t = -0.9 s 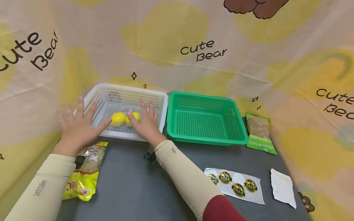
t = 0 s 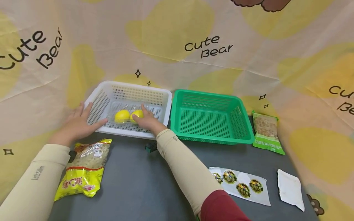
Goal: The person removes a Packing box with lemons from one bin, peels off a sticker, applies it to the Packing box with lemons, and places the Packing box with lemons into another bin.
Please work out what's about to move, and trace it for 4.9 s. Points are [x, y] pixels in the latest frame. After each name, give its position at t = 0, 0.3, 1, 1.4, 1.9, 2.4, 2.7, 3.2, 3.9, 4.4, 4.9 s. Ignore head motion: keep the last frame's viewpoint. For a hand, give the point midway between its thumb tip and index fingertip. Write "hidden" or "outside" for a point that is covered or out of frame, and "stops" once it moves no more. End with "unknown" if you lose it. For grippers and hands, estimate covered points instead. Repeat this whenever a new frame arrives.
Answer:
clear plastic box with two lemons: [127, 114] [126, 114] [129, 111] [132, 105] [141, 96] [170, 121] [175, 141] [170, 164] [168, 163] [166, 160] [166, 159]
right hand: [135, 109] [136, 108] [143, 103] [146, 99] [158, 95] [189, 124] [196, 146] [188, 167] [184, 165] [181, 163] [221, 165]

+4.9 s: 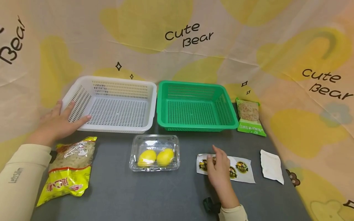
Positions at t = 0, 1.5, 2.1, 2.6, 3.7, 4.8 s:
round black and yellow sticker: [204, 165] [204, 165] [204, 165] [204, 163] [205, 165] [213, 153]
left hand: [76, 109] [202, 186] unknown
right hand: [209, 152] [209, 161] [207, 164] [204, 162] [206, 162] [216, 153]

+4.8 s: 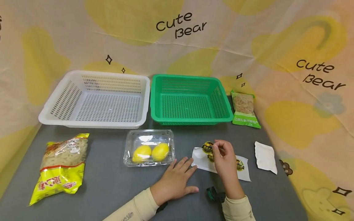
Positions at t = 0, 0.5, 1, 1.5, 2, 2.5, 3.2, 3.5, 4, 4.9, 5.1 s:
round black and yellow sticker: [208, 147] [182, 142] [154, 141] [153, 143] stops
left hand: [196, 179] [173, 148] [144, 138] [145, 139] [145, 141] [144, 142] [140, 138] [140, 138] [140, 139] [138, 138] [136, 138]
right hand: [212, 147] [186, 139] [157, 138] [155, 137] [154, 139] [151, 148] [147, 153] stops

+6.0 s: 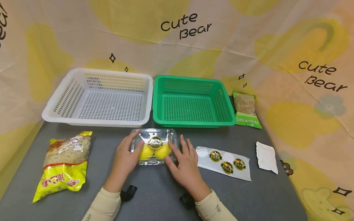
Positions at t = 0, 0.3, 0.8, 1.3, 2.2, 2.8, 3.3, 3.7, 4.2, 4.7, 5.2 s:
clear plastic box with two lemons: [154, 147] [154, 147] [154, 147] [154, 146] [154, 146] [154, 147] [154, 148] [162, 149] [177, 122] [190, 95] [188, 106]
round black and yellow sticker: [155, 143] [155, 143] [155, 143] [155, 143] [155, 142] [156, 144] [157, 145] [164, 146] [179, 120] [192, 91] [189, 101]
left hand: [138, 136] [138, 136] [138, 136] [138, 137] [138, 136] [138, 137] [141, 139] [147, 137] [163, 110] [179, 83] [177, 95]
right hand: [165, 150] [165, 148] [165, 146] [201, 130] [218, 99] stops

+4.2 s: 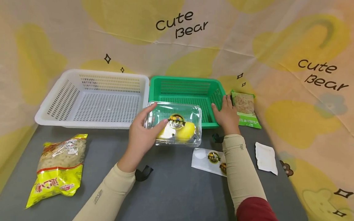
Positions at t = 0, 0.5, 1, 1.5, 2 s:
clear plastic box with two lemons: [174, 124] [187, 96] [185, 107] stops
round black and yellow sticker: [176, 122] [190, 92] [187, 102] [187, 104] [187, 105]
left hand: [160, 112] [176, 83] [174, 95] [176, 99] [176, 99]

